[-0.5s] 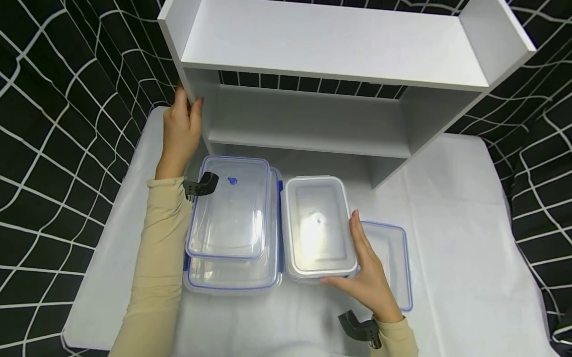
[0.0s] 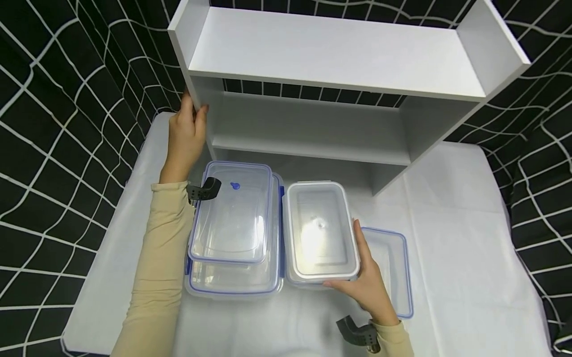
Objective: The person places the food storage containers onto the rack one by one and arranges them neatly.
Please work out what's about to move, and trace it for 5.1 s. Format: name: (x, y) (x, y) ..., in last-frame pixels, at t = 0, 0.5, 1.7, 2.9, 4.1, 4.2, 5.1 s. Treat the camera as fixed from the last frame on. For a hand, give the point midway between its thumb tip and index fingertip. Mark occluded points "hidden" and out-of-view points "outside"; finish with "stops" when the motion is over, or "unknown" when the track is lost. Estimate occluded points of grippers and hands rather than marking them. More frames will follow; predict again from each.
clear container with white-rimmed lid: (320, 232) (320, 232) (314, 228) (319, 224) stops

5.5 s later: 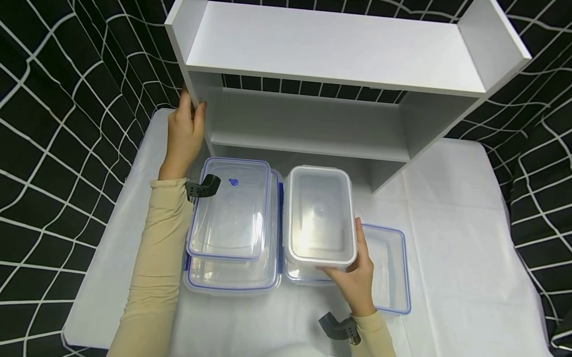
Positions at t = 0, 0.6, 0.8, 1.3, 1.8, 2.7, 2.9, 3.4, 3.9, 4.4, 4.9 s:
clear container with white-rimmed lid: (320, 216) (340, 192) (344, 182) (348, 156) (352, 119) (324, 61) (317, 48) (314, 37) (311, 36) (288, 24) (277, 21)
right hand: (345, 237) (365, 218) (369, 211) (375, 192) (379, 167) (358, 102) (354, 89) (353, 73) (349, 90) (328, 74) (323, 76)

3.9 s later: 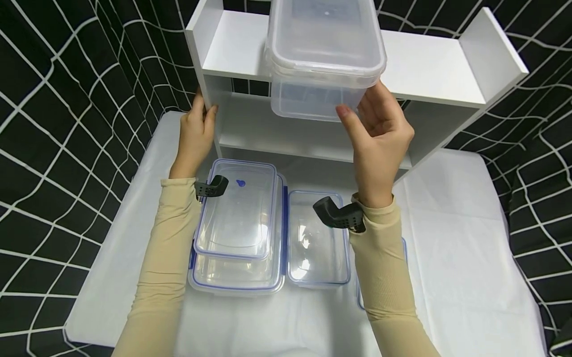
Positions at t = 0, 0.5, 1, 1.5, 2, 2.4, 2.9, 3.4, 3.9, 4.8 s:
clear container with white-rimmed lid: (324, 46) (301, 34) (292, 31) (262, 21) (247, 20) (252, 33) stops
right hand: (358, 96) (338, 81) (332, 83) (309, 69) (297, 64) (318, 73) (346, 124) (332, 178) (312, 214) (278, 239)

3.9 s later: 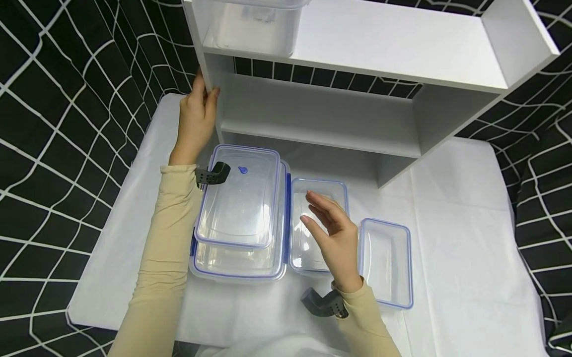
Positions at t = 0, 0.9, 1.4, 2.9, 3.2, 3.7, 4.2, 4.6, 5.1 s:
clear container with blue-rimmed lid and blue vent: (238, 197) (238, 197) (237, 197) (272, 196) (298, 194) (318, 198) (320, 200) (322, 203) (333, 206)
right hand: (316, 204) (281, 229) (273, 231) (305, 223) (327, 223) (346, 226) (347, 228) (349, 231) (359, 232)

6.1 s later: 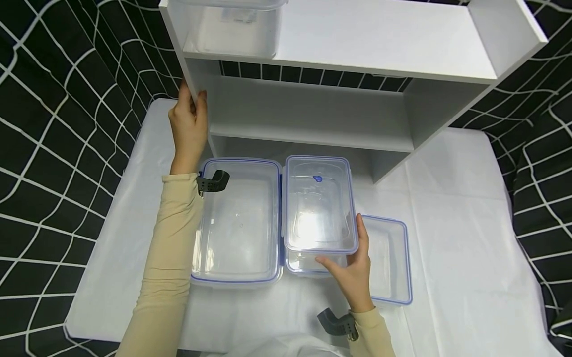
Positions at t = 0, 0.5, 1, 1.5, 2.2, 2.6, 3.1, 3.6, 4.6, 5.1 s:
clear container with blue-rimmed lid and blue vent: (320, 205) (320, 205) (327, 202) (335, 197) (357, 181) (373, 168) (391, 147) (411, 107) (385, 36) (385, 23)
right hand: (344, 232) (345, 232) (354, 231) (361, 230) (381, 222) (393, 217) (405, 206) (417, 185) (422, 95) (431, 71)

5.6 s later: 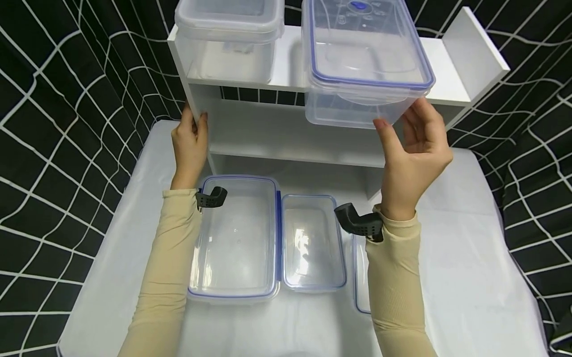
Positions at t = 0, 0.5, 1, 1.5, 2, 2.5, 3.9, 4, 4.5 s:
clear container with blue-rimmed lid and blue vent: (365, 53) (354, 39) (352, 37) (348, 31) (343, 28) (341, 27) (341, 34) stops
right hand: (395, 112) (383, 96) (377, 91) (375, 82) (372, 79) (369, 78) (391, 152) (396, 164) (408, 201)

